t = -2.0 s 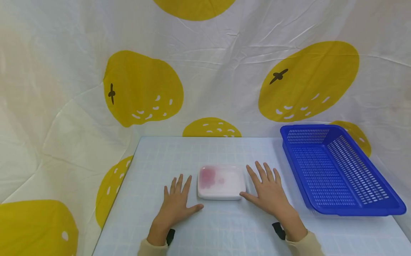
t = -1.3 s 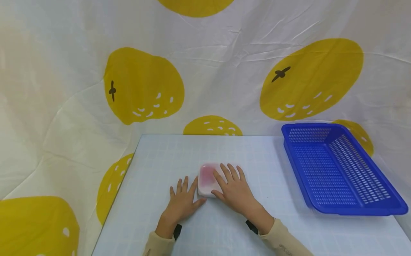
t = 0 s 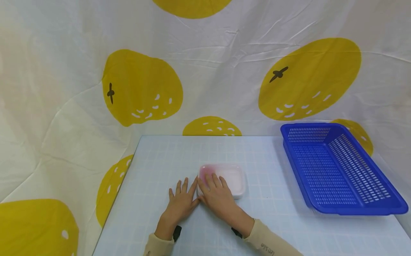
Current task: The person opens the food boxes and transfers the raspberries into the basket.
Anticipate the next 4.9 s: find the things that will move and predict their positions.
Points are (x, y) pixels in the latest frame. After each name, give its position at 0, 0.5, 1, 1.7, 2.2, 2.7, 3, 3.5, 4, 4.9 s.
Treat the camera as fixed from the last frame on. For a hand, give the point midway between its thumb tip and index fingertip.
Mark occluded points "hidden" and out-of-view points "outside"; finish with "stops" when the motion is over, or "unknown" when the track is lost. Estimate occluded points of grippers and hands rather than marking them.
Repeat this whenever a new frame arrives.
translucent plastic lid: (222, 178) (222, 178) (222, 178) (223, 177) (225, 174) (231, 166) (240, 160) (254, 157) (257, 156) (254, 159)
right hand: (198, 190) (198, 189) (198, 186) (201, 179) (205, 174) (226, 159) (244, 150) (268, 138) (277, 142) (273, 150)

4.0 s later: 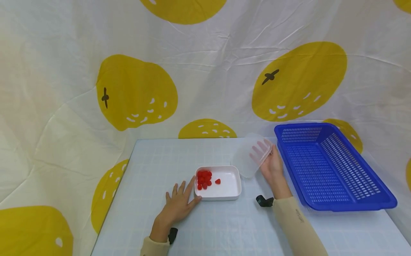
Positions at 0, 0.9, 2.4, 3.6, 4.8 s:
right hand: (271, 142) (267, 151) (271, 156) (248, 154) (211, 169)

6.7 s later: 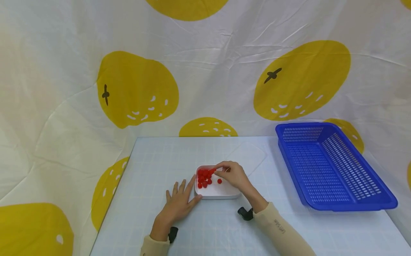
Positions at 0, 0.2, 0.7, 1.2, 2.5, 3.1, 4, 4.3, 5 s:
red raspberry: (213, 171) (217, 169) (227, 163) (244, 154) (290, 129) (289, 139) hidden hidden hidden
right hand: (214, 172) (217, 170) (228, 164) (246, 155) (292, 130) (292, 140) (286, 124) (268, 130) (233, 153)

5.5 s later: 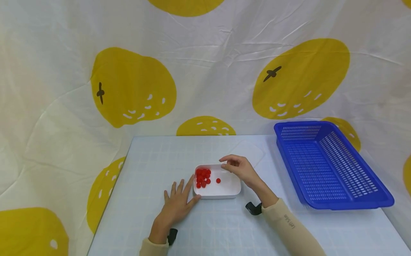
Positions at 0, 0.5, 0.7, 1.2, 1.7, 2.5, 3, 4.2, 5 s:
red raspberry: (218, 181) (218, 181) (218, 181) (219, 180) (215, 175) (218, 169) (224, 161) (277, 122) (294, 134)
right hand: (221, 165) (215, 177) (215, 179) (217, 182) (215, 175) (219, 168) (226, 160) (281, 120) (298, 134)

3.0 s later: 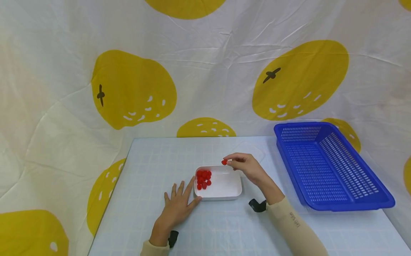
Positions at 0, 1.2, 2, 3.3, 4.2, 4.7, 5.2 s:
red raspberry: (224, 162) (277, 123) (294, 135) hidden hidden (285, 144) (285, 144)
right hand: (226, 161) (281, 121) (298, 135) (280, 121) (228, 147) (214, 164) (208, 176)

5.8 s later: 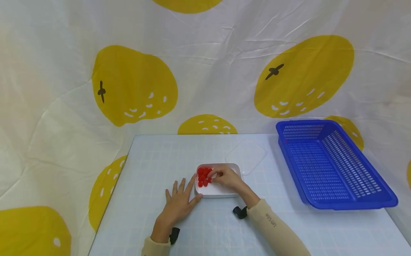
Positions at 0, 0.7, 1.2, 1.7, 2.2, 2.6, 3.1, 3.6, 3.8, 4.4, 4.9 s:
red raspberry: (210, 178) (210, 179) (210, 176) (211, 170) (221, 162) (235, 151) (263, 133) (290, 124) (293, 130) (295, 142) (290, 147)
right hand: (210, 180) (210, 179) (210, 176) (211, 171) (222, 161) (237, 149) (264, 131) (292, 123) (295, 128) (298, 141) (294, 129)

